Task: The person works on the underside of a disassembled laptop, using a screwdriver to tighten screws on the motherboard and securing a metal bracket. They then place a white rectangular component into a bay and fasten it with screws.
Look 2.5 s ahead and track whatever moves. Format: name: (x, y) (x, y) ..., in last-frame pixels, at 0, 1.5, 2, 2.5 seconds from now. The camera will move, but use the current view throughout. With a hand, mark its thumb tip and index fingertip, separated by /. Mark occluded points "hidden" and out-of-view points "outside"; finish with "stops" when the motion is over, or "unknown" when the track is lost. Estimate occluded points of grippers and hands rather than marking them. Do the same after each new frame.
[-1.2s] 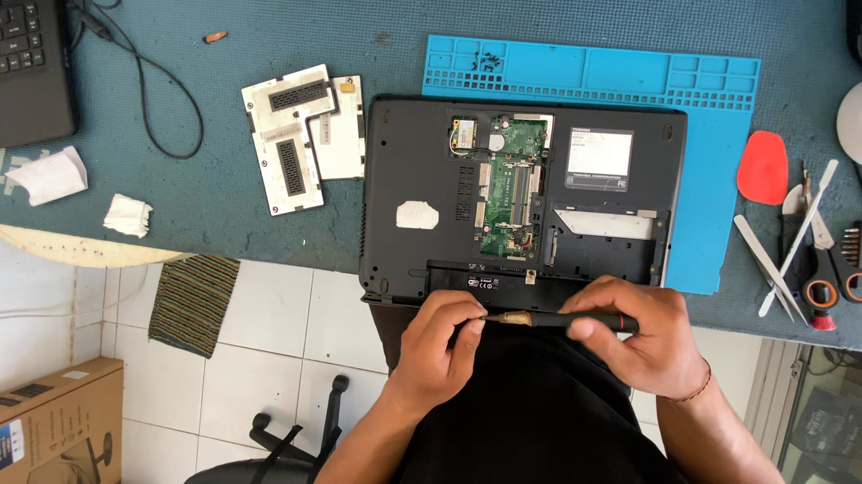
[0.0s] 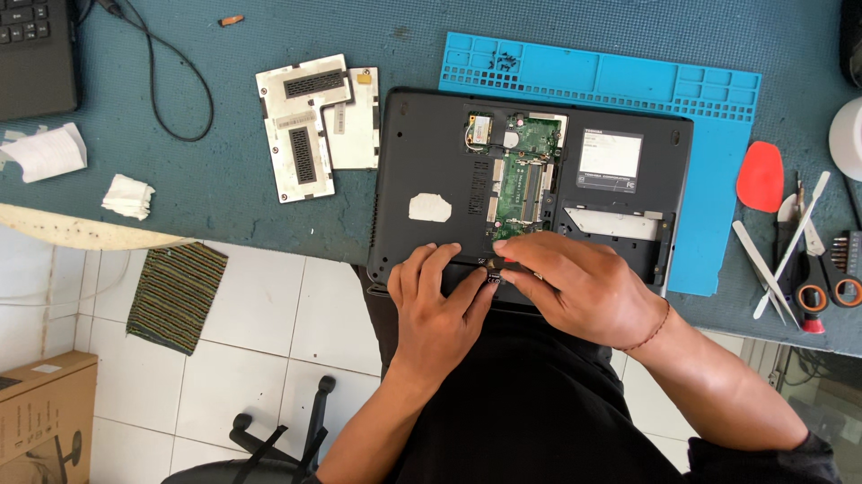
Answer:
right hand: (507, 269)/(499, 247) (486, 266)/(528, 280) (485, 274)/(507, 283) (479, 271)/(518, 270)

